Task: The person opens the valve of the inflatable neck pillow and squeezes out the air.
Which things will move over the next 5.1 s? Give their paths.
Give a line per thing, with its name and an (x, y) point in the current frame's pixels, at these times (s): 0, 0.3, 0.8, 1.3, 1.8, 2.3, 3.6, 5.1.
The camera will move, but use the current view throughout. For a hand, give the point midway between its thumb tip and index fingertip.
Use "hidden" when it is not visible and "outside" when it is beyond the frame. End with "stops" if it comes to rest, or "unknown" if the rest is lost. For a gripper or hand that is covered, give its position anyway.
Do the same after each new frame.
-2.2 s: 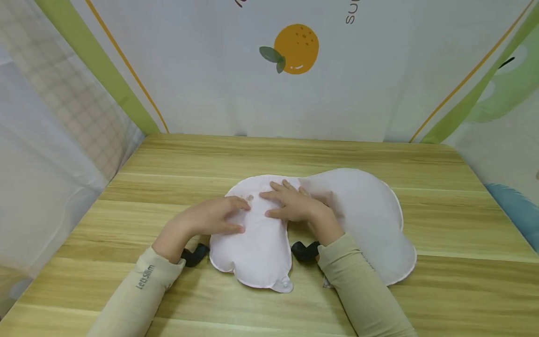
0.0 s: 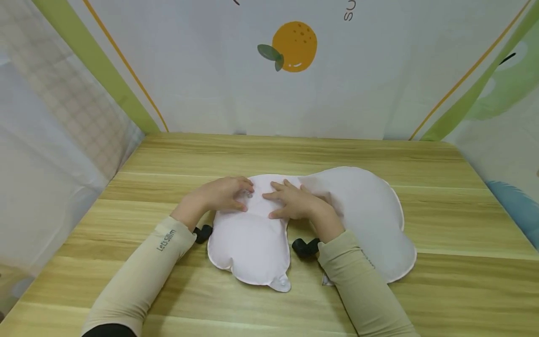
pale pink inflatable neck pillow: (315, 187) (315, 187) (314, 187) (314, 185) (311, 187) (308, 188) (308, 188) (304, 188)

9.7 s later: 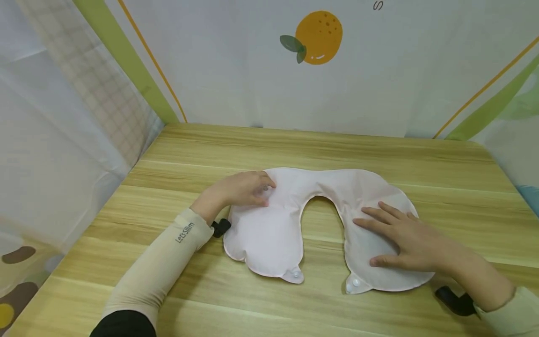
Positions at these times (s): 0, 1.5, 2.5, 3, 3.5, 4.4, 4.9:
left hand: (267, 197) (267, 199) (267, 198) (266, 198) (267, 198) (271, 196) (291, 203)

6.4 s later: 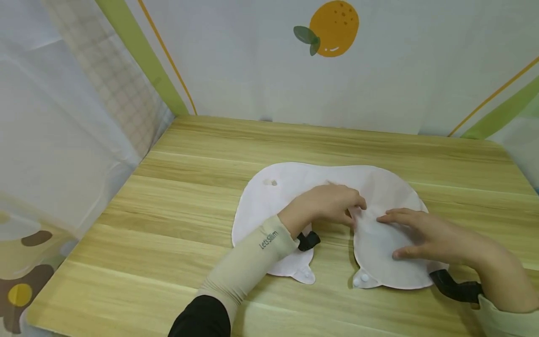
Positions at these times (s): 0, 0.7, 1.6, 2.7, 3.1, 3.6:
left hand: (356, 219) (355, 226) (357, 229) (369, 229) (365, 230) (365, 230)
right hand: (383, 239) (381, 239) (379, 239) (398, 232) (393, 236) (388, 237)

